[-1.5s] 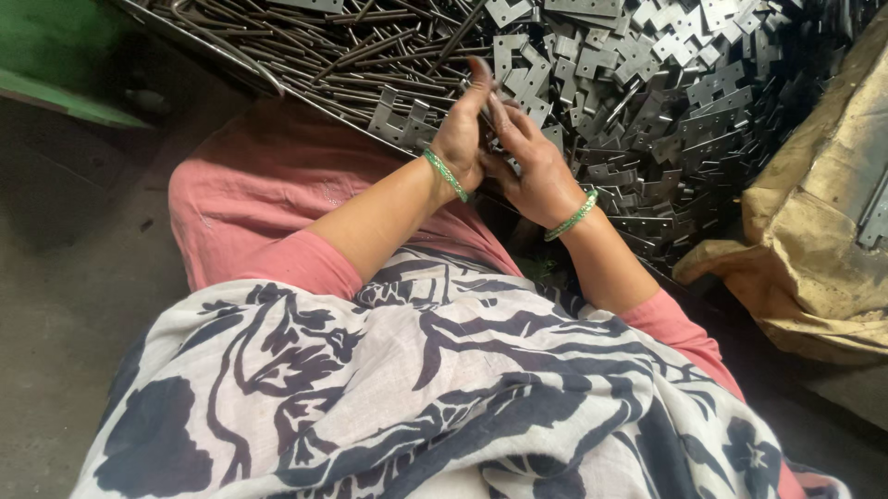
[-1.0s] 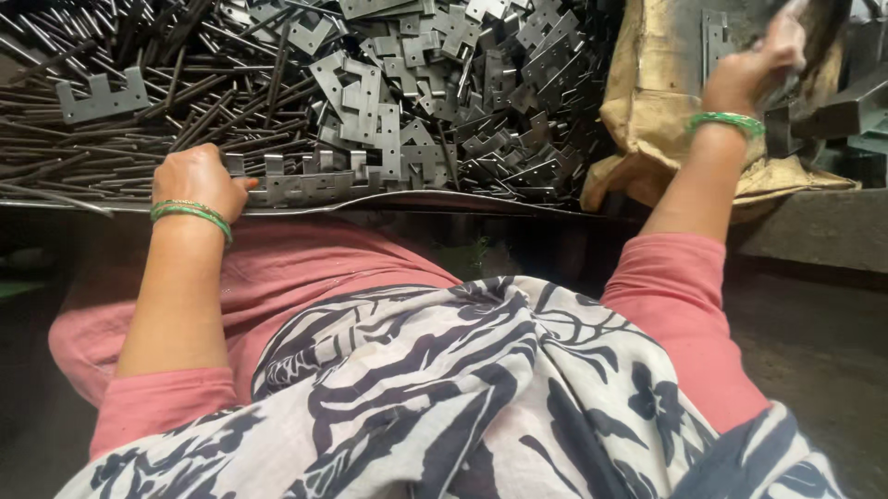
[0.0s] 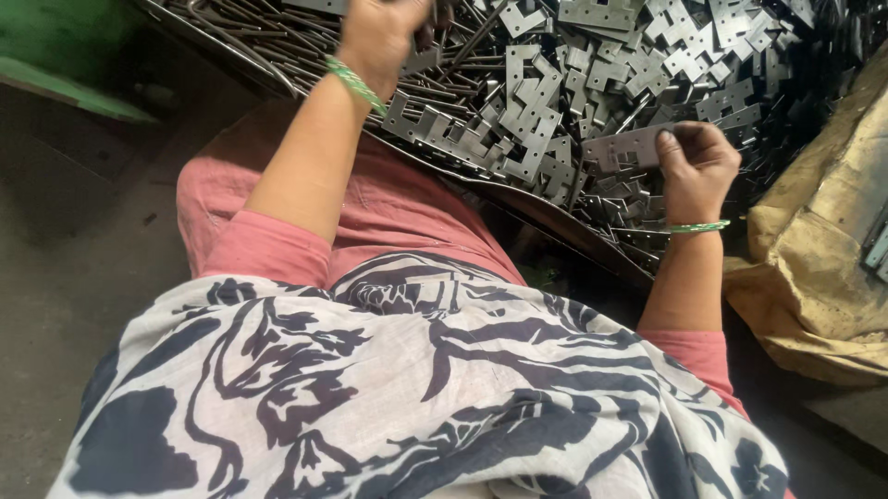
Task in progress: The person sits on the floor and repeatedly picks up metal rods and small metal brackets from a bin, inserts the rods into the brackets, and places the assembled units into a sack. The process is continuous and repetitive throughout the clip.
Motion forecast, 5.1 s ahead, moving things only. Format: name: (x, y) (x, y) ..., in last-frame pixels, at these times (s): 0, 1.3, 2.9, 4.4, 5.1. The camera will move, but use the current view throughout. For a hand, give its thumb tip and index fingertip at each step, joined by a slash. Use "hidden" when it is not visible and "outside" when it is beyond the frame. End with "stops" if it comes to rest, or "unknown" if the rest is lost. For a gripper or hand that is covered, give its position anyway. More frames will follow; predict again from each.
notched metal bracket: (420, 50) (486, 137) hidden hidden hidden
notched metal bracket: (629, 150) (500, 137) hidden hidden hidden
notched metal bracket: hidden (420, 121) (381, 36) (408, 77) (674, 105)
notched metal bracket: hidden hidden hidden (677, 84) (686, 101)
left hand: (432, 4)/outside (481, 96)/(517, 111) outside (426, 56)/(450, 46) (485, 125)/(464, 81)
right hand: (661, 136)/(670, 130) (514, 175)/(489, 144) (762, 146)/(797, 115) (703, 66)/(723, 52) (691, 128)/(709, 87)

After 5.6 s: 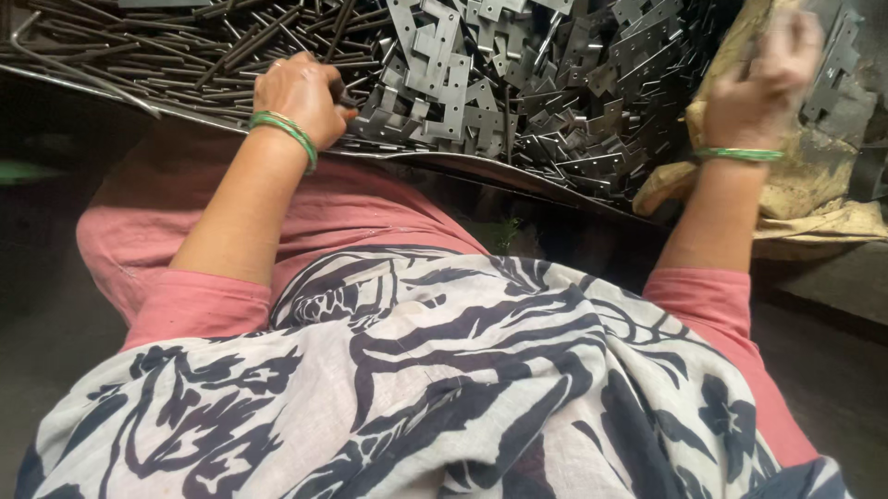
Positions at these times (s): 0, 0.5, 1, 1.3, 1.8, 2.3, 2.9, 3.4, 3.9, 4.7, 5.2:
notched metal bracket: (343, 97) (269, 50) (342, 71) (326, 89) (446, 59) (887, 60) hidden hidden hidden hidden hidden
notched metal bracket: hidden (547, 131) (564, 63) (470, 60) (466, 51) outside hidden hidden hidden hidden hidden
notched metal bracket: hidden hidden hidden hidden hidden (340, 104) (286, 30) (262, 42) (243, 51) (772, 37) hidden
notched metal bracket: hidden hidden hidden hidden hidden hidden hidden (574, 78) (564, 55) (779, 38) hidden
left hand: (355, 110)/(336, 92) outside (325, 63)/(322, 50) (329, 50)/(356, 42) (401, 96)/(414, 69) (339, 111)/(330, 100) (264, 36)/(248, 2) (336, 95)/(317, 73) (215, 2)/(225, 7) (356, 138)/(336, 106) (357, 73)/(350, 68)
right hand: (743, 63)/(750, 35) (563, 135)/(558, 122) (576, 97)/(572, 63) (480, 105)/(482, 69) (494, 87)/(493, 72) (859, 80)/(864, 74) (562, 120)/(560, 98) (601, 80)/(602, 60) (565, 54)/(555, 17) (771, 21)/(809, 9) (650, 76)/(654, 55)

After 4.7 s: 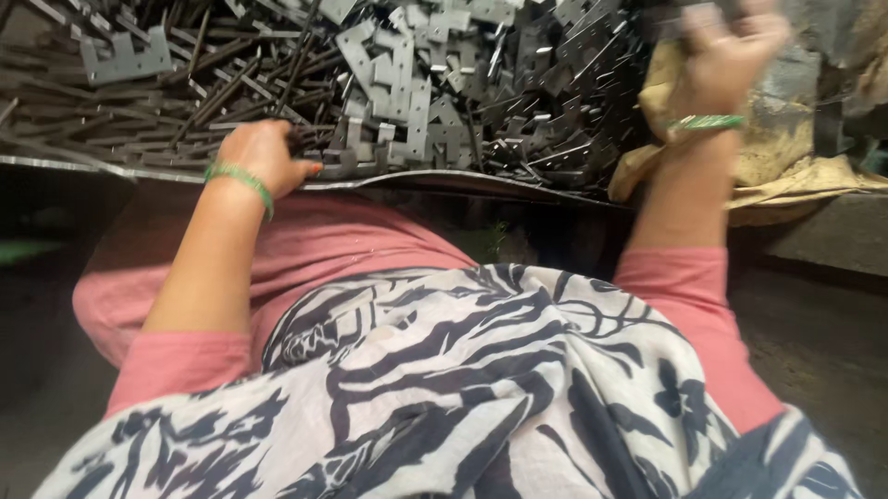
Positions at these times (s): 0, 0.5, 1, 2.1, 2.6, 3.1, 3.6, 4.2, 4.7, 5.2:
notched metal bracket: hidden (287, 97) (242, 60) (208, 96) (425, 81) (770, 24) hidden hidden hidden hidden
notched metal bracket: hidden hidden (516, 85) (441, 78) (438, 72) (773, 24) hidden hidden hidden hidden
notched metal bracket: hidden hidden hidden hidden hidden hidden (261, 53) (223, 66) (198, 75) (364, 141)
notched metal bracket: hidden hidden hidden hidden hidden hidden hidden (484, 82) (450, 66) (379, 113)
metal rod: hidden hidden hidden hidden hidden hidden hidden (330, 52) (233, 71) (371, 124)
left hand: (318, 168)/(293, 140) (306, 106)/(299, 102) (235, 43)/(221, 14) (192, 48)/(209, 30) (417, 82)/(408, 69) (369, 81)/(314, 20) (254, 34)/(266, 50) (296, 101)/(295, 86) (182, 15)/(206, 22) (319, 82)/(392, 89)
right hand: (697, 5)/outside (595, 69)/(595, 49) (534, 93)/(542, 83) (457, 107)/(455, 56) (454, 107)/(455, 60) (749, 75)/(784, 24) (545, 62)/(593, 23) (510, 83)/(494, 54) (467, 98)/(463, 63) (396, 129)/(376, 135)

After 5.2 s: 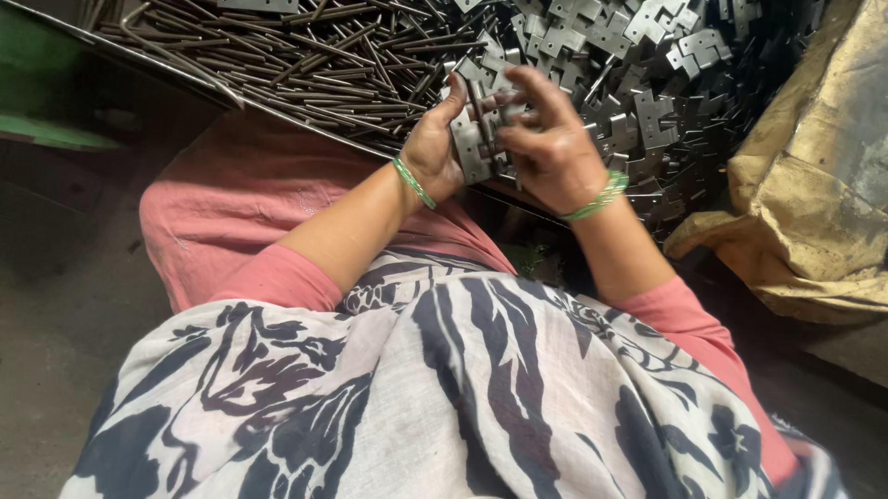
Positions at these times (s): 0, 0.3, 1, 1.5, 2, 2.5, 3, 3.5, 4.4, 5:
notched metal bracket: (469, 136) (509, 110) hidden hidden hidden hidden hidden hidden hidden hidden
notched metal bracket: (499, 114) (517, 110) hidden hidden hidden hidden hidden hidden hidden hidden
notched metal bracket: hidden hidden (501, 132) (386, 26) (428, 34) (497, 106) hidden hidden hidden hidden
notched metal bracket: hidden hidden hidden hidden (673, 104) (508, 109) hidden hidden hidden hidden
notched metal bracket: hidden hidden hidden hidden hidden hidden (486, 65) (472, 67) (423, 34) (418, 67)
notched metal bracket: hidden hidden hidden hidden hidden hidden hidden hidden (576, 127) (573, 80)
metal rod: hidden hidden hidden hidden hidden hidden hidden hidden (446, 46) (436, 65)
left hand: (450, 71)/(511, 95) (506, 61)/(530, 86) (474, 137)/(486, 102) (386, 29)/outside (416, 48)/(417, 35) (493, 49)/(532, 73) (484, 152)/(506, 89) (446, 35)/(445, 28) (418, 60)/(409, 42) (439, 44)/(454, 32)
right hand: (509, 133)/(491, 133) (531, 124)/(519, 74) (794, 98)/(816, 79) (602, 156)/(595, 130) (689, 89)/(694, 70) (511, 128)/(510, 69) outside (630, 112)/(670, 82) (594, 120)/(586, 107) (568, 99)/(618, 24)

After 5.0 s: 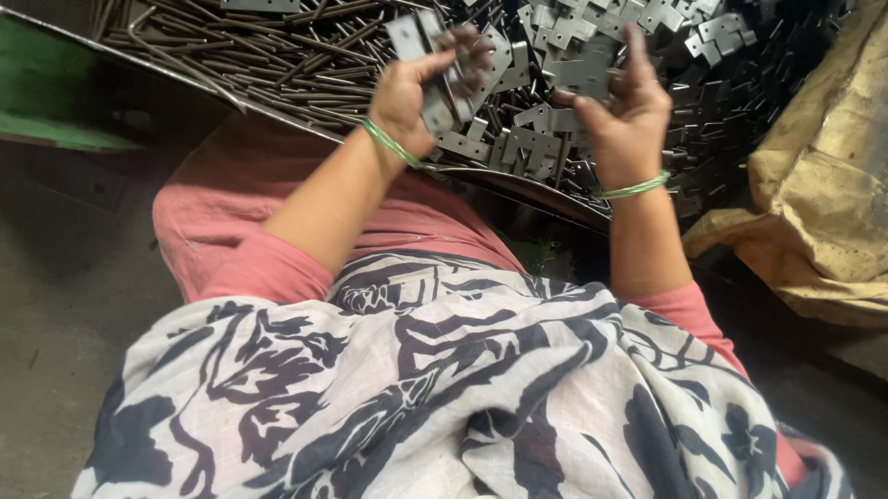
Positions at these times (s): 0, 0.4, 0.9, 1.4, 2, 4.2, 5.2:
notched metal bracket: (425, 72) (590, 81) hidden hidden hidden hidden hidden
notched metal bracket: (583, 80) (608, 74) hidden hidden hidden hidden hidden
notched metal bracket: hidden hidden hidden (376, 19) (433, 68) hidden hidden
notched metal bracket: hidden hidden hidden (607, 79) (638, 86) hidden hidden
notched metal bracket: hidden hidden hidden hidden hidden (393, 29) (363, 52)
left hand: (446, 48)/(460, 36) (528, 131)/(527, 104) (461, 127)/(478, 114) outside (408, 73)/(403, 62) (396, 11)/(399, 1) (383, 18)/(390, 11)
right hand: (579, 100)/(629, 21) (614, 116)/(633, 60) (873, 138)/outside (612, 121)/(619, 85) (660, 72)/(668, 57) (620, 98)/(603, 92) (624, 92)/(644, 50)

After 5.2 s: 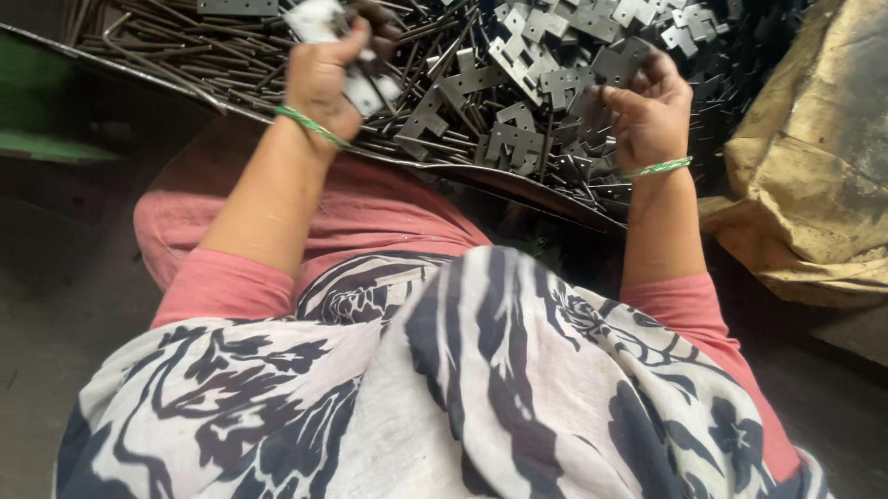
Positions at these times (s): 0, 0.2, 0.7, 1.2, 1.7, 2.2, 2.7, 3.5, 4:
notched metal bracket: (341, 55) (444, 108) (797, 47) hidden hidden hidden hidden hidden hidden
notched metal bracket: (608, 80) (518, 79) (811, 38) hidden hidden hidden hidden hidden hidden
metal rod: (366, 67) (459, 113) hidden hidden hidden hidden hidden hidden hidden
notched metal bracket: (422, 123) (424, 120) (430, 113) (424, 42) (354, 28) (382, 64) (403, 92) hidden hidden
notched metal bracket: hidden hidden hidden hidden (510, 56) (574, 39) (551, 54) hidden hidden
notched metal bracket: (472, 78) (472, 78) (472, 78) (472, 78) (472, 78) (472, 78) (472, 78) (427, 31) outside
left hand: (360, 20)/(367, 12) (446, 65)/(479, 64) (439, 117)/(411, 88) (412, 41)/(401, 37) (345, 18)/(340, 16) (409, 84)/(408, 51) (418, 58)/(437, 55) (463, 114)/(491, 75) (419, 21)/outside
right hand: (610, 88)/(629, 44) (523, 97)/(535, 22) (785, 72)/(813, 37) (674, 75)/(660, 49) (505, 81)/(510, 51) (607, 23)/(604, 25) (536, 92)/(523, 89) outside (542, 101)/(567, 47)

